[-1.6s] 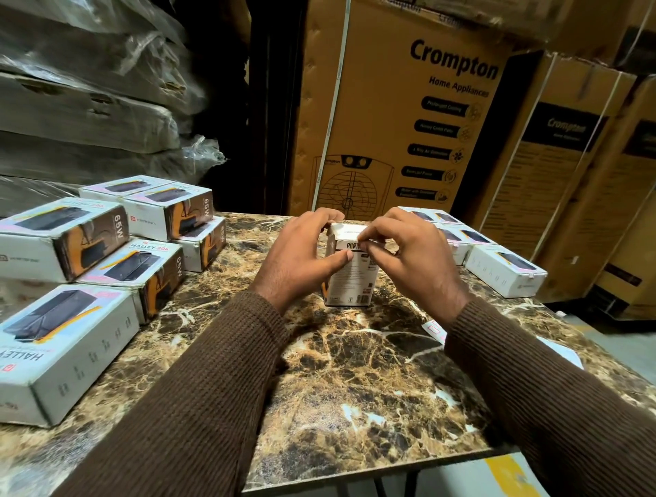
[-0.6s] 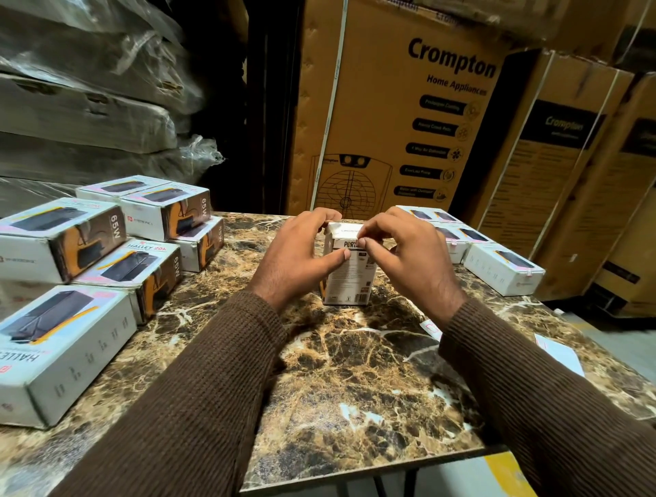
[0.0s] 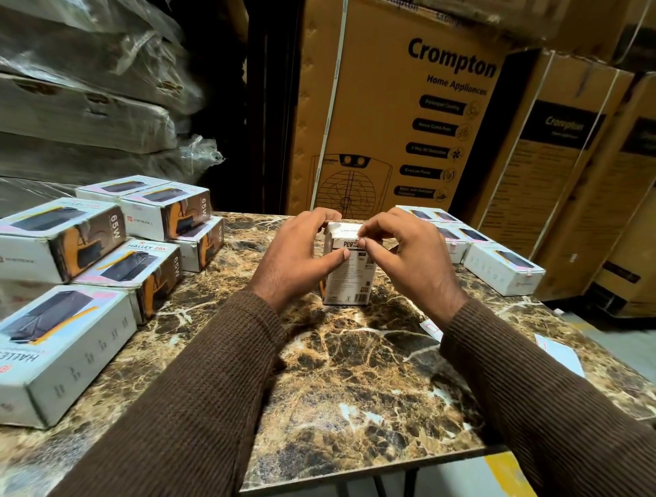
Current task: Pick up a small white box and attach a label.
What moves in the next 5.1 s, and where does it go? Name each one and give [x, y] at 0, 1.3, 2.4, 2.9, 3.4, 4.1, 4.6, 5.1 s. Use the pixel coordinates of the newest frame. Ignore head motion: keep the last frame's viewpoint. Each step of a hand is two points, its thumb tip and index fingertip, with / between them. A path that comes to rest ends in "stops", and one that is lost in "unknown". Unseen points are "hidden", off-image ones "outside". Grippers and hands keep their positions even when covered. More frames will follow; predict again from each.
small white Halley 20K box: [347, 265] [361, 256] [365, 254] [365, 269] [384, 273] stops
left hand: [347, 248]/[336, 217] [338, 248]/[337, 241] [338, 231]/[332, 227] [344, 237]/[333, 234] [442, 311]/[430, 303] [498, 399]/[494, 362] stops
right hand: [362, 236]/[363, 232] [384, 243]/[379, 232] [393, 236]/[390, 228] [390, 242]/[389, 230] [482, 232]/[474, 228] [507, 355]/[496, 348] [509, 347]/[501, 348] [504, 343]/[498, 342]

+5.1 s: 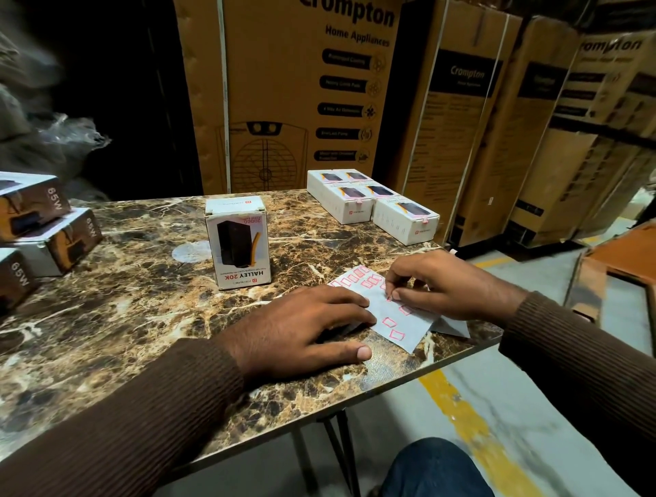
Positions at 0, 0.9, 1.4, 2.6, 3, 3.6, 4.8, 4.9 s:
small white Halley 20K box: [238, 244] [238, 244] [238, 244] [229, 244] [218, 247] stops
small red-bordered label: hidden [389, 287] [389, 286] [249, 197] [239, 202] [235, 208] stops
left hand: [372, 347]/[377, 314] [374, 344]/[376, 315] [373, 344]/[377, 314] [226, 223]/[224, 199] [232, 223]/[226, 201] stops
right hand: [392, 291]/[388, 291] [389, 282]/[388, 284] [391, 281]/[390, 282] [257, 194]/[256, 195] [245, 197]/[247, 197] [240, 210]/[246, 207] [245, 197]/[243, 204] [240, 200]/[240, 202]

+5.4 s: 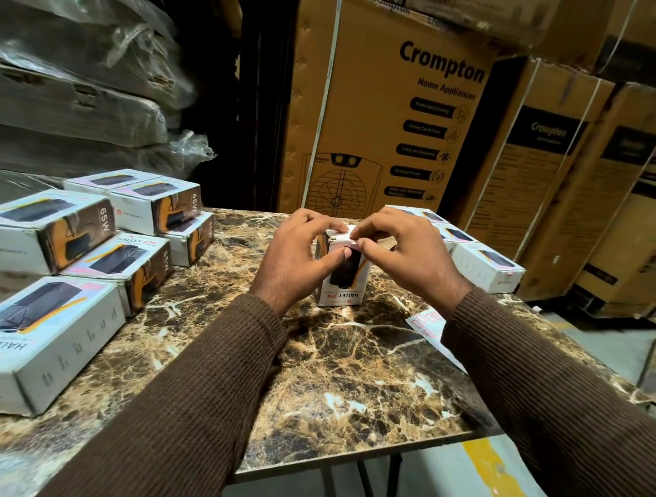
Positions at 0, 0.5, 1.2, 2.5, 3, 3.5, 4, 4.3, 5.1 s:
small white Halley 20K box: [343, 268] [343, 268] [343, 268] [335, 261] [353, 282] [343, 268] [343, 265] [345, 264] [457, 269]
small red-bordered label: [352, 239] [348, 238] [350, 237] [342, 230] [345, 244] [349, 257] [352, 270] [349, 266] [473, 273]
left hand: [347, 248]/[342, 228] [347, 248]/[343, 228] [346, 248]/[342, 227] [326, 241]/[308, 237] [336, 262]/[328, 267] [344, 239]/[361, 243] [327, 259]/[327, 250] [336, 260]/[334, 247] [463, 280]/[455, 259]
right hand: [359, 238]/[357, 235] [355, 239]/[355, 237] [361, 238]/[356, 232] [360, 267]/[366, 265] [373, 262]/[366, 256] [350, 284]/[351, 283] [383, 270]/[375, 256] [373, 265]/[372, 265] [490, 274]/[485, 269]

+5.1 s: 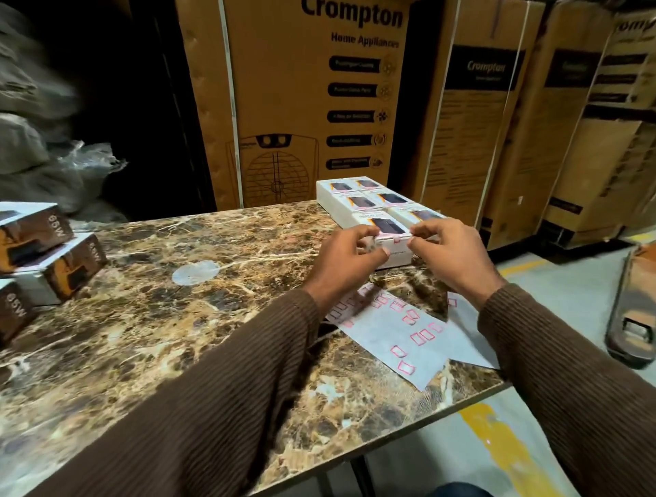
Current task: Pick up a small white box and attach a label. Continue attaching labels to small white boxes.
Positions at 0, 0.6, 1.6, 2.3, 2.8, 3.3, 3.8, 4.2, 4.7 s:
small white Halley 20K box: hidden hidden outside [185, 368] [211, 350] [223, 322] [222, 287] [218, 268] [211, 268]
left hand: [383, 250]/[376, 228] [360, 235]/[356, 210] outside [88, 412]/[94, 380] [189, 284]/[203, 267] [198, 296]/[179, 312] [198, 252]/[191, 244] [188, 257]/[172, 227] [177, 247]/[168, 228]
right hand: [413, 237]/[409, 233] [409, 234]/[402, 227] outside [176, 334]/[161, 327] [203, 376]/[205, 359] [262, 288]/[253, 287] [248, 259]/[246, 240] [243, 254]/[235, 212] [244, 231]/[237, 215]

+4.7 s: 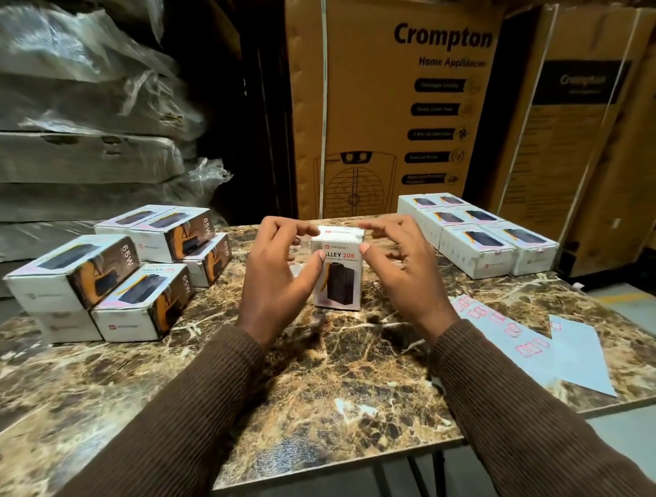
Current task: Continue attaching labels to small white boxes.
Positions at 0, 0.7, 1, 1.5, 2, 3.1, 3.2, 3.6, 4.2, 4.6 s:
small white Halley 20K box: [337, 268] [339, 273] [340, 275] [339, 273] [348, 277] [348, 277] [348, 277] [348, 277] [348, 277] [335, 274]
small red-bordered label: hidden hidden hidden hidden hidden [505, 352] [510, 350] [505, 343] [485, 323] [380, 256]
left hand: [316, 249]/[310, 234] [340, 252]/[334, 239] [340, 257]/[333, 239] [319, 253]/[321, 240] [374, 291]/[379, 276] [494, 391]/[492, 354] [495, 392]/[491, 354] [487, 381]/[479, 348] [373, 257]/[367, 255] [322, 257]/[321, 237]
right hand: [368, 240]/[362, 226] [375, 237]/[363, 233] [365, 250]/[357, 230] [360, 251]/[357, 238] [427, 223]/[415, 216] [510, 348]/[502, 349] [513, 343]/[507, 347] [513, 336]/[510, 341] [488, 319]/[492, 326] [385, 254]/[385, 261]

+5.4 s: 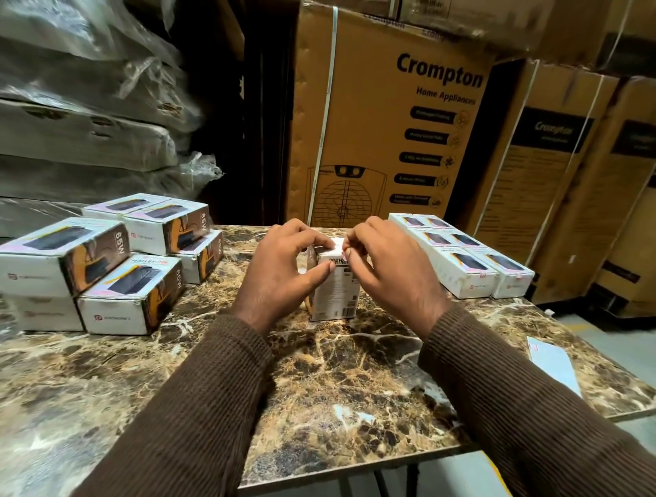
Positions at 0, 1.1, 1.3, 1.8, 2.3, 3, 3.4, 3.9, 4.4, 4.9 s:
small white Halley 20K box: [333, 281] [333, 281] [333, 281] [334, 281] [334, 281] [334, 281] [334, 282] [335, 280] [331, 261] [336, 277]
small red-bordered label: [344, 251] [346, 253] [346, 254] [344, 254] [343, 254] [342, 255] [343, 254] [344, 254] [333, 230] hidden
left hand: [333, 262]/[329, 245] [330, 262]/[327, 244] [330, 262]/[327, 245] [331, 261]/[328, 244] [331, 261]/[328, 244] [331, 261]/[328, 244] [331, 261]/[328, 244] [327, 263]/[327, 241] [318, 271]/[305, 252] [317, 276]/[316, 264]
right hand: [349, 246]/[352, 246] [348, 253]/[348, 233] [350, 255]/[351, 249] [347, 252]/[347, 248] [345, 253]/[347, 249] [345, 253]/[345, 249] [347, 250]/[348, 247] [359, 261]/[352, 245] [347, 276]/[351, 262] [353, 282]/[351, 262]

